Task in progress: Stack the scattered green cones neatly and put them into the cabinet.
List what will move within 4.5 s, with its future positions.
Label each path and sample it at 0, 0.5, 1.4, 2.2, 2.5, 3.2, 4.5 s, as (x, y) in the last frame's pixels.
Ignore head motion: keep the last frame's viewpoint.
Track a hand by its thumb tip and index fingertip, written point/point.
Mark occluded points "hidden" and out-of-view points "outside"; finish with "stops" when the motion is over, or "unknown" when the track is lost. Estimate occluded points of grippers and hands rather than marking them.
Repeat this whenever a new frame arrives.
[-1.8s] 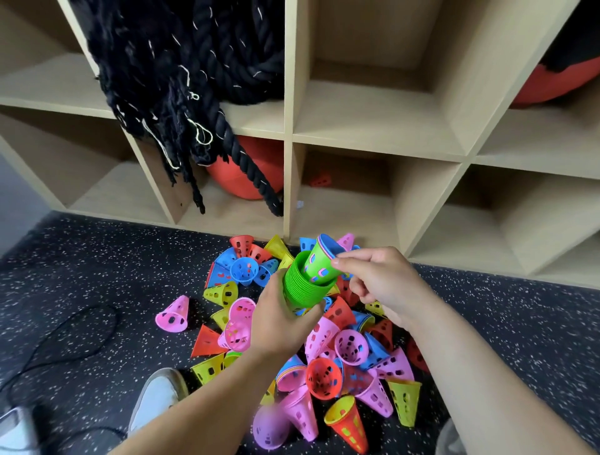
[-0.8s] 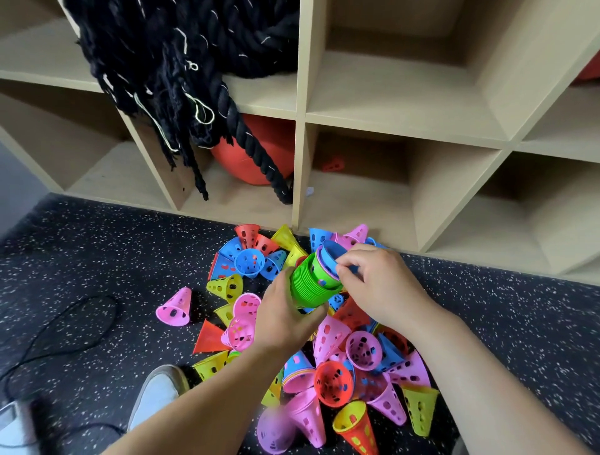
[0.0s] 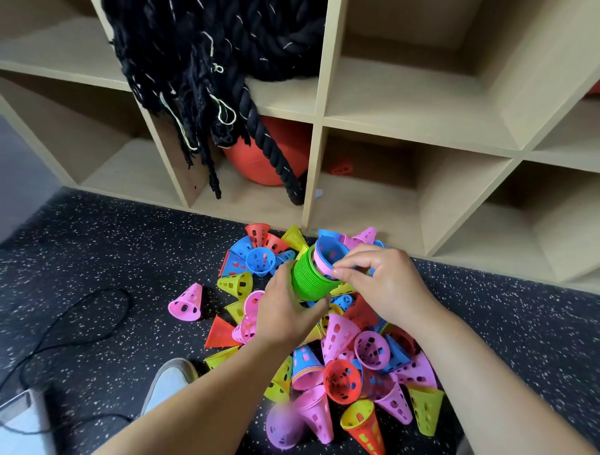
stack of green cones: (312, 277) (310, 274) (244, 266) (197, 310) (204, 315) (286, 287) (256, 272)
nested pink and blue cones: (329, 256) (342, 239) hidden hidden hidden hidden hidden
green perforated cone: (251, 357) (251, 357) (251, 357) (248, 354) (266, 342) (369, 273) hidden
yellow perforated cone: hidden hidden (258, 360) (250, 353) (269, 341) (388, 274) (327, 278)
left hand: (329, 294)/(300, 262) (321, 294)/(296, 264) (264, 285)/(238, 267) (216, 328)/(192, 305) (223, 335)/(200, 309) (302, 308)/(276, 280) (276, 291)/(249, 275)
right hand: (335, 270)/(332, 270) (367, 235)/(366, 239) (381, 267)/(375, 272) (257, 353)/(268, 352) (280, 329)/(285, 329) (390, 268)/(386, 269) (344, 280)/(345, 286)

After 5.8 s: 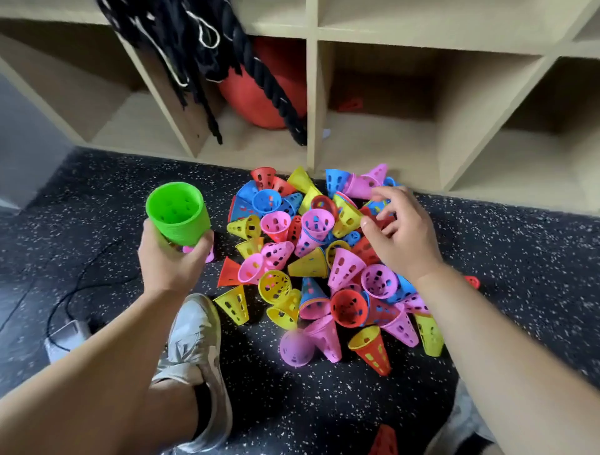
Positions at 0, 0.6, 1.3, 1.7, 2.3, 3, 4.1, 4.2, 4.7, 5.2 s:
stack of green cones: (178, 214) (229, 212) (221, 198) (237, 197) (232, 196) (254, 202) (360, 124) (355, 116) (389, 24) outside
yellow perforated cone: (347, 219) (347, 219) (347, 219) (344, 219) (328, 236) stops
left hand: (207, 230)/(177, 219) (250, 234)/(226, 216) (245, 207)/(228, 197) (260, 205)/(241, 196) (254, 206)/(233, 194) (269, 217)/(248, 199) (367, 88)/(345, 51) (351, 52)/(341, 35) outside outside/(377, 2)
right hand: (366, 218)/(370, 194) (332, 264)/(343, 217) (344, 248)/(354, 217) (342, 225)/(345, 207) (339, 238)/(336, 223) (380, 230)/(382, 220) (373, 110)/(354, 114) (385, 100)/(379, 103) outside outside

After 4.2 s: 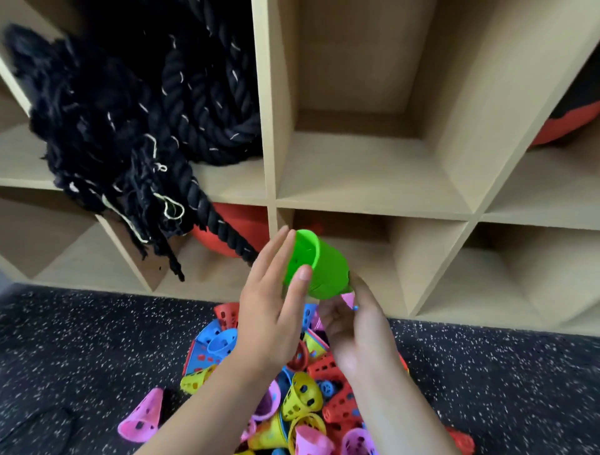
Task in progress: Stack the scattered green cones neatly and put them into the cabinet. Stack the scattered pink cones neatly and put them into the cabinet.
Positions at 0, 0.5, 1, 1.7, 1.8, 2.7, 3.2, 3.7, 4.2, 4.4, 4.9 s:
stack of green cones: (317, 265) (338, 187) (336, 156) (340, 164) stops
pink perforated cone: (208, 448) (208, 448) (208, 448) (208, 448) (208, 448) (211, 442) outside (230, 451) (273, 422) (279, 417) (281, 414)
pink perforated cone: (142, 417) (142, 417) (142, 417) (142, 417) (142, 417) (142, 417) (142, 417) (142, 417) (142, 417) (145, 414) (162, 417)
left hand: (304, 261)/(295, 231) (301, 190)/(310, 170) (343, 177)/(326, 177) (330, 225)/(317, 176) (321, 251)/(307, 199) outside/(215, 420) outside/(223, 429) (207, 454)/outside (223, 411)/(230, 425) (159, 419)/(146, 395) (148, 411)/(141, 428)
right hand: (342, 272)/(337, 269) (360, 166)/(378, 159) (333, 145)/(344, 117) (356, 223)/(365, 172) (353, 254)/(362, 197) (307, 434)/(315, 387) (299, 422)/(305, 382) outside/(299, 417) outside/(271, 407) outside/(276, 401) outside/(274, 399)

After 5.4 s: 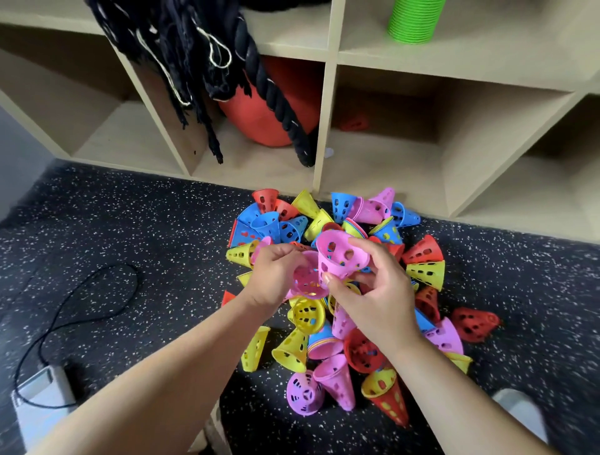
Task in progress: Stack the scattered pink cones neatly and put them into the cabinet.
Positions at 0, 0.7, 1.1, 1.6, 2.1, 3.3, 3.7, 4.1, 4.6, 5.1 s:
pink perforated cone: (339, 255) (338, 248) (304, 275) (326, 285) (372, 271) (394, 282) (402, 280) (393, 273) (384, 274) (382, 285)
pink perforated cone: (307, 276) (334, 258) hidden hidden hidden hidden hidden hidden hidden hidden
pink perforated cone: (343, 322) (343, 322) (348, 292) hidden hidden hidden hidden hidden hidden hidden
pink perforated cone: hidden hidden hidden hidden (304, 267) (297, 232) (387, 251) hidden hidden hidden
pink perforated cone: (283, 290) (283, 290) (283, 290) (283, 290) (283, 290) (283, 290) (283, 290) (283, 290) (289, 300) (381, 256)
left hand: (307, 263)/(302, 274) (341, 271)/(324, 221) (315, 292)/(295, 259) (337, 299)/(308, 257) (305, 282)/(301, 261) (299, 240)/(299, 236) (389, 265)/(390, 256) (272, 262)/(274, 269) (277, 278)/(270, 291) (367, 264)/(360, 252)
right hand: (329, 274)/(347, 240) (385, 246)/(380, 232) (364, 290)/(363, 297) (330, 299)/(354, 251) (352, 285)/(377, 252) (367, 294)/(393, 259) (364, 288)/(390, 257) (364, 290)/(403, 247) (356, 290)/(391, 250) (351, 295)/(394, 250)

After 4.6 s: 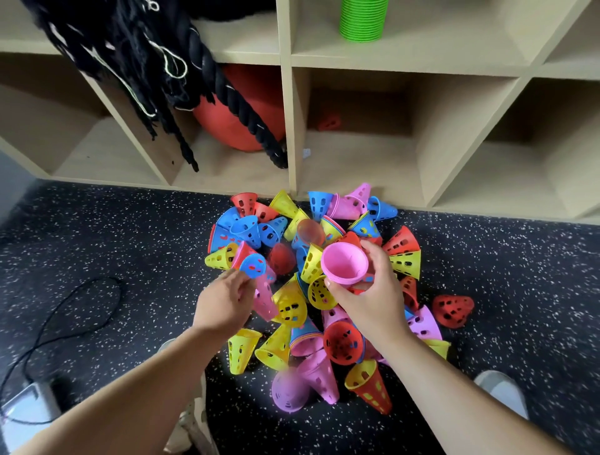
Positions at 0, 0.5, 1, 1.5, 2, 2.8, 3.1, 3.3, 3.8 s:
pink perforated cone: (263, 298) (340, 251) hidden hidden hidden hidden hidden hidden hidden
pink perforated cone: (241, 255) (241, 255) (241, 255) (239, 241) (327, 213) hidden hidden hidden hidden
pink perforated cone: (265, 271) (265, 271) (265, 271) hidden hidden (260, 294) (268, 284) (281, 260) (307, 269)
blue perforated cone: (253, 265) (253, 265) (253, 265) (253, 265) (253, 265) (254, 310) (257, 287) (262, 261) (303, 252)
left hand: (252, 278)/(246, 292) (326, 255)/(321, 245) (225, 252)/(226, 254) (244, 248)/(236, 252) (313, 225)/(311, 221) (252, 313)/(248, 298) (252, 274)/(254, 269) (256, 247)/(257, 244) (294, 248)/(296, 240)

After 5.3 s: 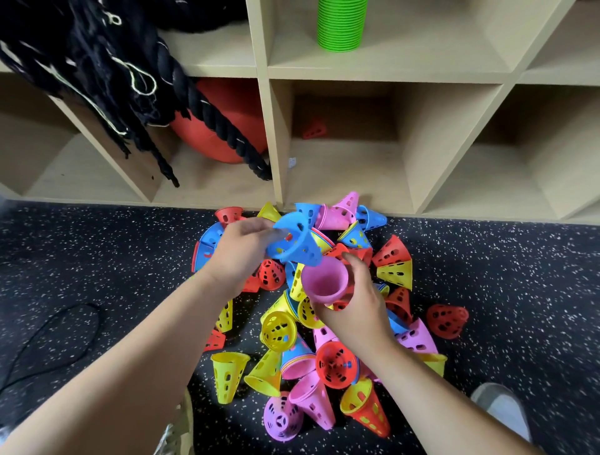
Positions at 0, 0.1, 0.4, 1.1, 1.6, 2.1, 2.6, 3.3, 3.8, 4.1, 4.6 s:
pink perforated cone: (325, 280) (327, 279) (333, 276) (330, 265) (280, 295) (245, 337) (247, 315) (272, 318) (250, 318) stops
blue perforated cone: (294, 239) (271, 234) (247, 278) hidden hidden hidden hidden hidden hidden hidden hidden
pink perforated cone: (283, 417) (283, 417) (283, 417) (283, 417) (283, 417) (276, 421) (308, 279) (273, 298) hidden hidden hidden
pink perforated cone: (313, 399) (313, 399) (313, 399) (313, 399) (313, 399) (313, 399) (313, 399) (313, 399) (310, 400) (311, 402) (301, 330)
left hand: (287, 230)/(283, 239) (256, 230)/(257, 233) (234, 278)/(234, 278) (330, 305)/(318, 253) (301, 319)/(272, 280) (260, 357)/(234, 315) (263, 335)/(239, 298) (292, 335)/(272, 299) (269, 336)/(244, 298) stops
right hand: (309, 303)/(339, 255) (312, 301)/(342, 255) (318, 298)/(348, 252) (312, 292)/(341, 246) (294, 335)/(308, 299) (277, 435)/(271, 405) (321, 296)/(327, 296) (289, 329)/(287, 289) (312, 395)/(299, 382) (313, 398)/(300, 384) (328, 326)/(320, 318)

